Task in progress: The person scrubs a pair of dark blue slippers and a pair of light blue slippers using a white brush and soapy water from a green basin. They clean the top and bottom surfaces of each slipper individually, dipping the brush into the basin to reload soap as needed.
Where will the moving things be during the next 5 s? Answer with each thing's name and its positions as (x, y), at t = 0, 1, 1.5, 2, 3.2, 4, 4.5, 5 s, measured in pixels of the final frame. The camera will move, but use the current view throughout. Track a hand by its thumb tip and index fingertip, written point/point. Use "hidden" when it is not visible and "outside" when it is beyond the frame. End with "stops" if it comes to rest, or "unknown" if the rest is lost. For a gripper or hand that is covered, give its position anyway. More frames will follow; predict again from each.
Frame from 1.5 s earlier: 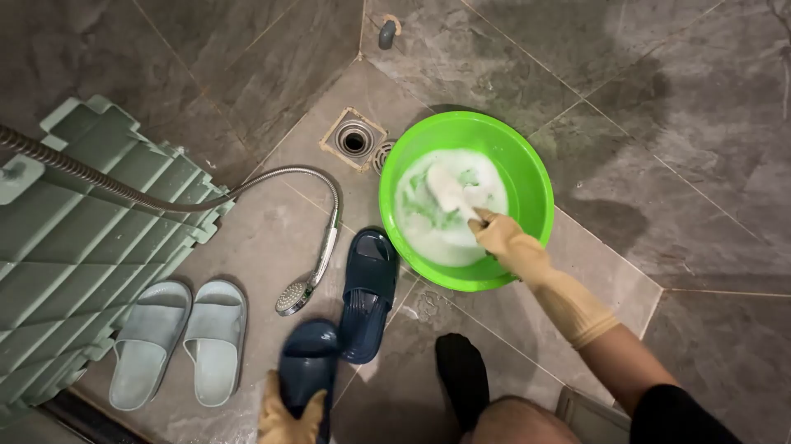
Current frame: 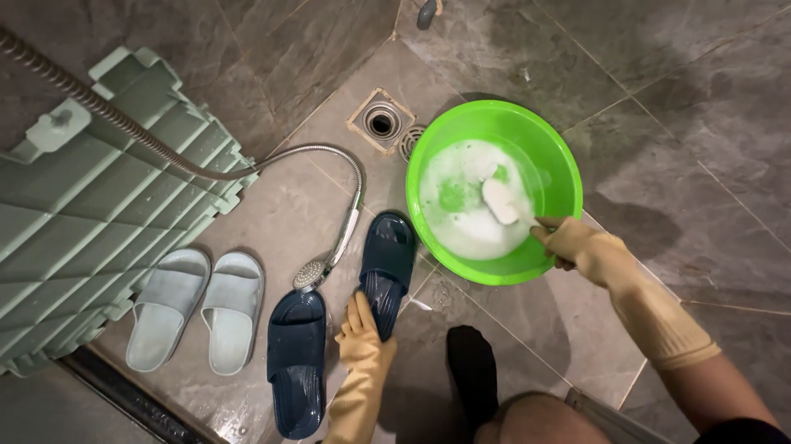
dark blue slipper: (386, 274) (377, 289) (340, 254) (340, 248) (337, 272) (304, 256) (327, 283) (352, 275)
white scrub brush: (519, 215) (470, 234) (495, 240) (384, 295) (373, 267) (367, 310) (359, 279) (366, 245)
left hand: (395, 337)/(356, 293) (400, 313)/(395, 311) (371, 296)/(333, 255) (334, 331)/(361, 296) (313, 254)/(342, 258) (296, 244)/(321, 263) (292, 283)/(334, 268) (341, 371)/(365, 318)
right hand: (534, 229)/(538, 220) (486, 242)/(493, 243) (503, 267)/(508, 255) (424, 335)/(412, 308) (395, 307)/(395, 284) (407, 354)/(405, 328) (400, 302)/(395, 282) (385, 265)/(387, 245)

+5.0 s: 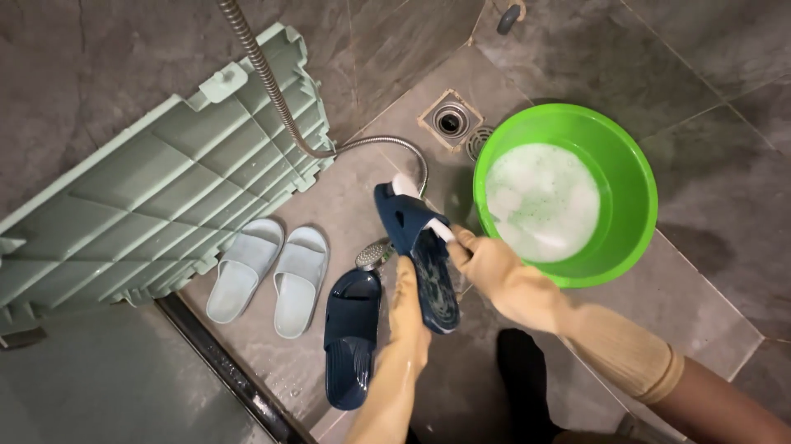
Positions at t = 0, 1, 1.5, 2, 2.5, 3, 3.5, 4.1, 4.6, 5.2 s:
dark blue slipper: (418, 254) (385, 246) (407, 241) (408, 271) (407, 276) (372, 269) (396, 285) (408, 312) (409, 311) (395, 307)
white scrub brush: (435, 226) (434, 259) (449, 218) (423, 277) (432, 260) (438, 290) (445, 251) (437, 256) (459, 246) (425, 291)
left hand: (398, 342)/(424, 298) (368, 291)/(369, 266) (395, 270)/(384, 245) (387, 274)/(373, 269) (387, 266)/(374, 263) (360, 259)/(352, 263) (379, 275)/(377, 270) (399, 292)/(402, 283) (396, 297)/(397, 295) (391, 289)/(373, 286)
right hand: (453, 245)/(454, 229) (479, 293)/(465, 259) (475, 271)/(475, 244) (470, 316)/(455, 281) (492, 299)/(477, 287) (483, 317)/(464, 284) (497, 289)/(480, 262) (485, 292)/(472, 262) (504, 298)/(484, 271) (482, 323)/(464, 291)

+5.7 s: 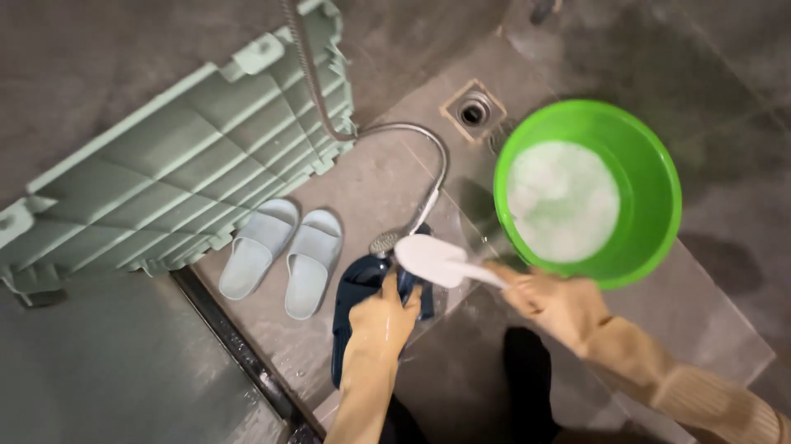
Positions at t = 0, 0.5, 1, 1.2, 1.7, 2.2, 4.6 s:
dark blue slipper: (414, 286) (422, 278) (444, 300) (437, 299) (414, 278) (425, 283) (383, 267)
white scrub brush: (454, 266) (472, 230) (467, 229) (452, 219) (458, 261) (484, 192) (563, 229)
left hand: (416, 294)/(392, 286) (434, 291)/(405, 284) (414, 299)/(430, 267) (426, 300)/(416, 257) (420, 267)/(381, 246) (451, 286)/(385, 249) (401, 285)/(371, 264)
right hand: (508, 290)/(515, 291) (501, 281)/(501, 263) (475, 274)/(470, 269) (486, 266)/(477, 243) (502, 300)/(491, 277) (493, 256)/(494, 243) (584, 250)/(582, 233)

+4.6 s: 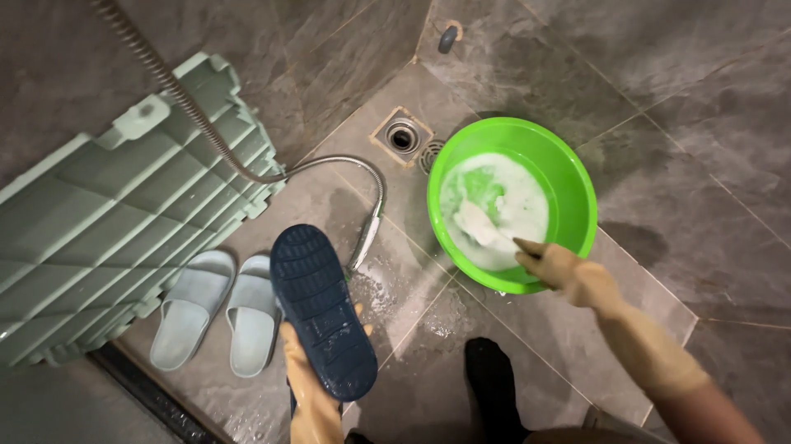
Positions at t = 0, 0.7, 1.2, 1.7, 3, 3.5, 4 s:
dark blue slipper: (323, 311) (335, 314) (325, 293) (316, 308) (332, 322) (318, 319) (336, 318)
white scrub brush: (497, 238) (349, 270) (344, 280) (346, 310) (361, 266) (353, 293) (355, 253)
left hand: (342, 327)/(310, 309) (291, 326)/(346, 311) (317, 332)/(332, 309) (295, 307)/(330, 306) (297, 334)/(315, 312) (310, 327)/(319, 310) (326, 310)/(328, 317)
right hand: (518, 256)/(515, 238) (392, 305)/(380, 277) (390, 319)/(380, 295) (408, 342)/(419, 352) (398, 300)/(391, 278) (397, 321)/(379, 285) (404, 305)/(408, 287)

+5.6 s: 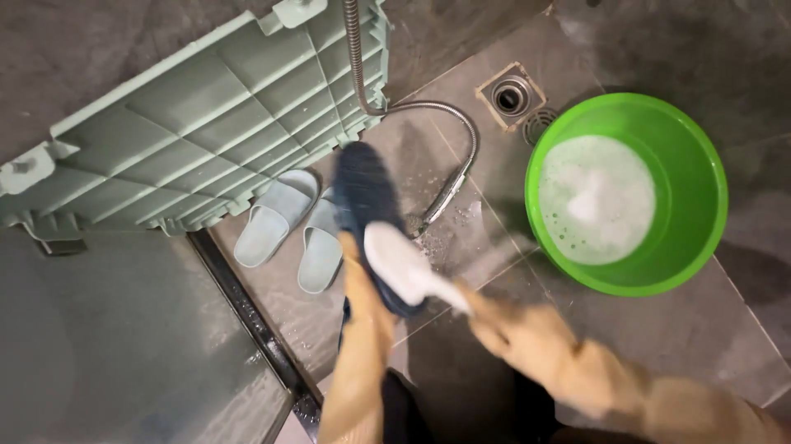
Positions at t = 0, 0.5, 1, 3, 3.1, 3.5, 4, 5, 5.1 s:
dark blue slipper: (376, 227) (381, 241) (342, 222) (406, 225) (376, 226) (380, 230) (429, 260) (435, 275) (407, 260)
white scrub brush: (421, 279) (422, 258) (430, 294) (443, 255) (448, 297) (437, 273) (461, 193) (466, 199) (440, 253)
left hand: (346, 233)/(380, 221) (356, 236)/(379, 246) (335, 222)/(360, 239) (366, 248)/(380, 235) (373, 255)/(355, 241) (390, 273)/(385, 247) (399, 307)/(403, 272) (396, 273)/(413, 270) (394, 273)/(382, 263)
right hand: (481, 329)/(461, 287) (501, 304)/(472, 260) (498, 333)/(467, 299) (494, 311)/(478, 269) (502, 330)/(485, 294) (486, 307)/(478, 275) (527, 250)/(495, 242) (500, 244)/(502, 231) (487, 277)/(510, 292)

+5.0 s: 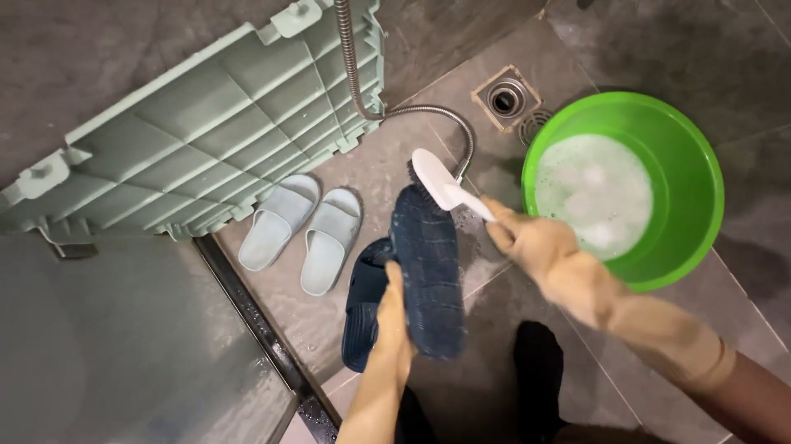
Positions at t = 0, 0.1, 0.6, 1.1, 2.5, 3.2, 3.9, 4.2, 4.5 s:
dark blue slipper: (428, 271) (400, 258) (365, 235) (414, 224) (417, 280) (364, 255) (361, 245) (360, 252) (373, 256)
white scrub brush: (455, 195) (431, 249) (431, 305) (449, 201) (438, 241) (439, 212) (427, 226) (441, 213) (470, 201)
left hand: (389, 271)/(407, 267) (387, 271)/(376, 262) (330, 240)/(348, 241) (413, 234)/(378, 246) (395, 273)/(411, 277) (344, 273)/(367, 273) (342, 278)/(358, 276) (345, 277)/(353, 281) (343, 302)/(347, 286)
right hand: (489, 238)/(492, 225) (478, 271)/(501, 285) (497, 343)/(465, 303) (453, 273)/(475, 248) (494, 265)/(501, 256) (475, 256)/(472, 222) (488, 255)/(488, 220) (478, 271)/(475, 236) (493, 248)/(492, 215)

